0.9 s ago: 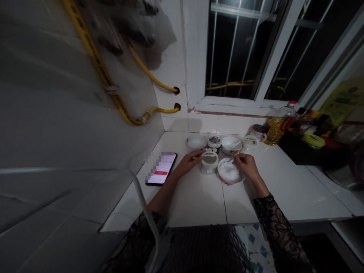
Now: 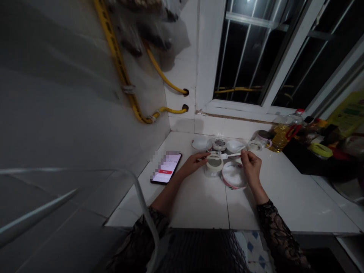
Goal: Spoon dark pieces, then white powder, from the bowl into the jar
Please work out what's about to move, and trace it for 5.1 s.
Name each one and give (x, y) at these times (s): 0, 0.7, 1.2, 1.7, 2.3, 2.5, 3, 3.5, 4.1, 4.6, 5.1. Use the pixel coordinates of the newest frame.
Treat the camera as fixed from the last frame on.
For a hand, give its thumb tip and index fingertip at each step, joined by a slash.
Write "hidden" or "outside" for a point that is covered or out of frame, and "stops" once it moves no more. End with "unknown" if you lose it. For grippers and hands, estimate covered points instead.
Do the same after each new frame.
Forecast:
small white plastic spoon: (232, 155) (236, 164) (235, 165) (236, 164) (236, 164) (236, 165) (239, 165) (240, 165) (222, 160) (234, 166) (236, 166)
right hand: (241, 151)/(238, 159) (241, 157)/(240, 163) (240, 157)/(239, 165) (239, 158)/(239, 166) (240, 157)/(241, 168) (240, 158)/(241, 169) (244, 157)/(243, 167) (245, 158)/(245, 167) (229, 159)/(226, 161) (239, 160)/(239, 168) (240, 158)/(241, 168)

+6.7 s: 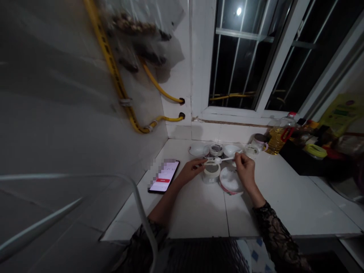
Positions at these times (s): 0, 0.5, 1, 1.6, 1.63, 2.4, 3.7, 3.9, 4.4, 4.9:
small white plastic spoon: (225, 159) (237, 169) (235, 170) (233, 170) (233, 170) (231, 170) (236, 165) (228, 159) (237, 165) (234, 169)
right hand: (234, 155)/(234, 165) (241, 161)/(245, 170) (238, 163)/(242, 172) (237, 164)/(241, 173) (237, 164)/(241, 173) (234, 166)/(239, 174) (240, 158)/(244, 168) (236, 156)/(234, 165) (240, 159)/(240, 167) (236, 163)/(239, 173)

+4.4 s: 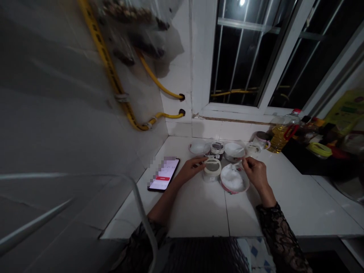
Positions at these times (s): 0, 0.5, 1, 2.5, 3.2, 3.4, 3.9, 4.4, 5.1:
small white plastic spoon: (238, 164) (236, 168) (237, 169) (241, 168) (238, 169) (240, 168) (241, 163) (219, 165) (240, 170)
right hand: (242, 158)/(242, 166) (238, 162)/(240, 172) (240, 161)/(243, 171) (245, 162)/(248, 170) (242, 162)/(243, 171) (243, 161)/(246, 170) (246, 157)/(251, 168) (226, 163)/(226, 168) (243, 166)/(250, 173)

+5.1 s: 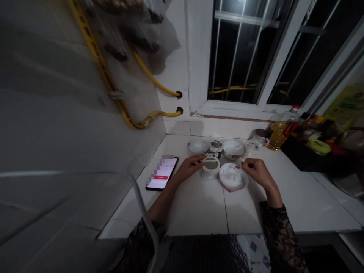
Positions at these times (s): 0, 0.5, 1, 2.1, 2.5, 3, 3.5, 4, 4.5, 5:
small white plastic spoon: (238, 168) (240, 166) (240, 163) (236, 168) (240, 167) (242, 164) (229, 160) (223, 162) (235, 168) (238, 166)
right hand: (241, 164)/(249, 171) (243, 159)/(252, 167) (244, 156)/(249, 166) (240, 164)/(246, 171) (243, 159)/(252, 167) (245, 157)/(252, 167) (238, 152)/(241, 164) (231, 158)/(231, 164) (239, 162)/(243, 170) (241, 158)/(248, 168)

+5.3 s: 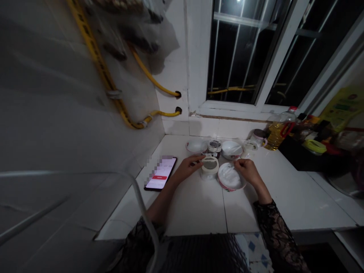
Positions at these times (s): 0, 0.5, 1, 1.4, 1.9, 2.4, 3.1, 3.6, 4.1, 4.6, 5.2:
small white plastic spoon: (232, 167) (237, 164) (229, 159) (216, 164) (238, 163) (233, 168) (238, 163) (217, 162) (226, 162) (232, 168) (237, 166)
right hand: (235, 162)/(240, 170) (239, 156)/(247, 167) (238, 151)/(239, 163) (222, 162)/(223, 167) (244, 155)/(246, 165) (235, 161)/(238, 170) (238, 155)/(244, 167) (223, 160)/(223, 166) (233, 158)/(233, 166) (234, 163)/(241, 172) (239, 158)/(247, 168)

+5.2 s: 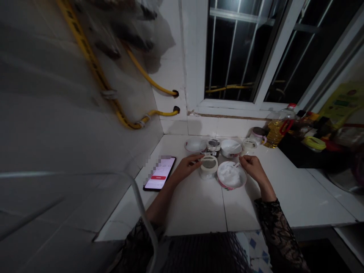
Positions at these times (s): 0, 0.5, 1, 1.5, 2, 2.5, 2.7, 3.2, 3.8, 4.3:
small white plastic spoon: (236, 165) (237, 162) (223, 157) (221, 162) (233, 167) (234, 165) (233, 166) (232, 167) (237, 165) (228, 158)
right hand: (238, 156)/(246, 166) (239, 154)/(245, 165) (232, 151)/(232, 162) (230, 159)/(228, 165) (234, 160)/(239, 169) (237, 158)/(240, 168) (236, 159)/(238, 168) (234, 159)/(238, 169) (239, 156)/(244, 166) (236, 149)/(237, 161)

